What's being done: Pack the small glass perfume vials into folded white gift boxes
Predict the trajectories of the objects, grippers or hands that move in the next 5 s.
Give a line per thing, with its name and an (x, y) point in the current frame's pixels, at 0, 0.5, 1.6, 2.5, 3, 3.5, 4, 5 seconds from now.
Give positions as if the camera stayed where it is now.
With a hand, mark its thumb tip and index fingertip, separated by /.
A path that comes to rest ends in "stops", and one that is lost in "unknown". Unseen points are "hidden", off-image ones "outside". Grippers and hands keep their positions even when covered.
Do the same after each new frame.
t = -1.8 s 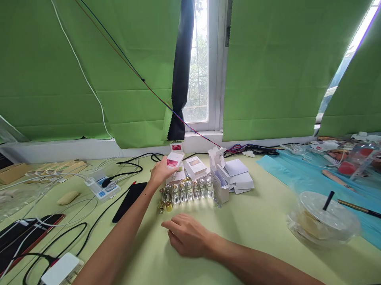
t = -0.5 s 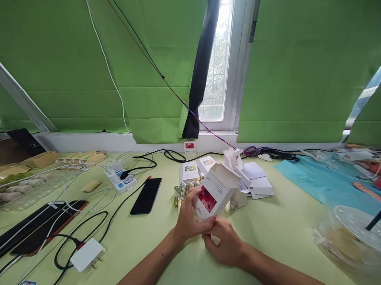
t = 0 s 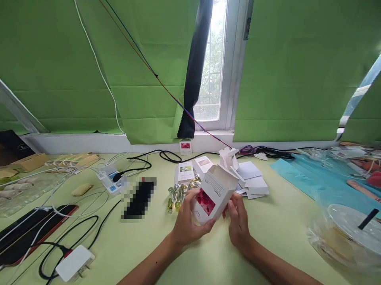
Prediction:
white gift box with red rose picture: (212, 196) (219, 202) (210, 221) (207, 212) (207, 214) (207, 214) (207, 215) (208, 219)
left hand: (212, 218)/(200, 192) (220, 231)/(207, 195) (200, 197)/(198, 189) (194, 191)/(191, 187) (192, 192)/(193, 187) (194, 192)/(194, 189) (194, 192)/(195, 190) (195, 193)/(196, 194)
right hand: (229, 202)/(223, 200) (228, 202)/(231, 191) (220, 199)/(214, 198) (222, 196)/(219, 182) (220, 197)/(217, 183) (220, 197)/(215, 185) (220, 197)/(215, 187) (220, 198)/(216, 192)

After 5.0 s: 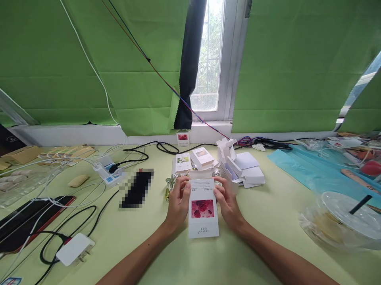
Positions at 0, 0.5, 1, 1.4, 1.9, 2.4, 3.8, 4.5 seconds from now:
white gift box with red rose picture: (203, 207) (203, 209) (202, 209) (203, 209) (203, 209) (203, 209) (204, 215) (205, 216)
right hand: (215, 188)/(212, 182) (215, 189)/(212, 183) (215, 189)/(212, 185) (215, 189)/(212, 184) (215, 189)/(213, 181) (215, 189)/(212, 184) (214, 191)/(213, 189) (214, 191)/(216, 187)

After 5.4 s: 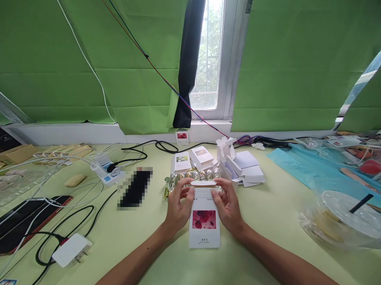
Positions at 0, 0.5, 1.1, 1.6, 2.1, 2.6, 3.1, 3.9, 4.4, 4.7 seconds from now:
left hand: (193, 189)/(193, 183) (193, 186)/(194, 188) (197, 188)/(197, 193) stops
right hand: (213, 192)/(214, 184) (211, 192)/(212, 187) (210, 193)/(208, 189) (211, 190)/(205, 191) stops

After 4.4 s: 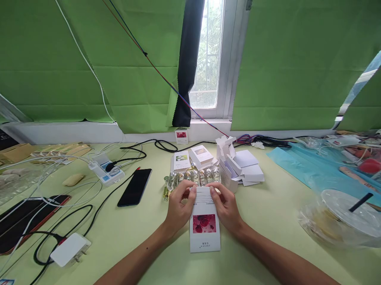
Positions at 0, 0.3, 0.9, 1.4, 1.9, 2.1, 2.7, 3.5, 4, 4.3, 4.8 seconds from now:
left hand: (196, 189)/(197, 193) (196, 189)/(197, 194) (196, 189)/(197, 194) (196, 189)/(197, 194) (196, 189)/(197, 194) (196, 188)/(197, 194) (194, 187)/(195, 193) (195, 188)/(196, 193) (195, 188)/(196, 194) (195, 188)/(196, 192) (201, 191)/(198, 186)

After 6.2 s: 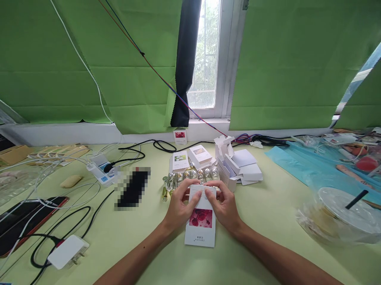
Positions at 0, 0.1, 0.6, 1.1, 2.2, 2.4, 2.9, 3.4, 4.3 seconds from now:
white gift box with red rose picture: (201, 216) (201, 216) (201, 217) (200, 217) (201, 217) (201, 218) (201, 217) (199, 213) (190, 195)
left hand: (201, 192)/(201, 186) (201, 192)/(201, 187) (200, 191)/(201, 189) (200, 192)/(201, 190) (200, 192)/(202, 190) (200, 192)/(202, 191) (200, 192)/(201, 189) (197, 189)/(196, 185) (170, 177)/(171, 177)
right hand: (207, 190)/(206, 189) (206, 191)/(205, 188) (207, 191)/(205, 189) (207, 191)/(205, 189) (206, 191)/(205, 192) (206, 191)/(205, 192) (206, 191)/(204, 189) (207, 190)/(204, 185) (202, 201)/(204, 182)

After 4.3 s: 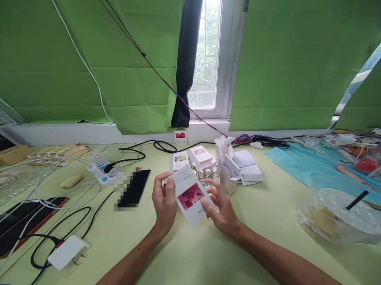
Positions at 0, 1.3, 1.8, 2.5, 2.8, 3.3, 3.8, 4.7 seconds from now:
white gift box with red rose picture: (190, 196) (205, 204) (208, 195) (204, 193) (203, 191) (200, 193) (202, 194) (207, 202)
left hand: (170, 177)/(172, 178) (190, 183)/(193, 186) (200, 192)/(201, 192) (196, 212)/(205, 193) (192, 201)/(196, 187) (193, 189)/(188, 191) (192, 191)/(189, 188) (206, 218)/(203, 194)
right hand: (203, 202)/(205, 182) (203, 225)/(212, 185) (208, 211)/(212, 187) (198, 206)/(211, 189) (199, 205)/(212, 189) (194, 211)/(208, 189) (197, 206)/(208, 186) (217, 186)/(215, 197)

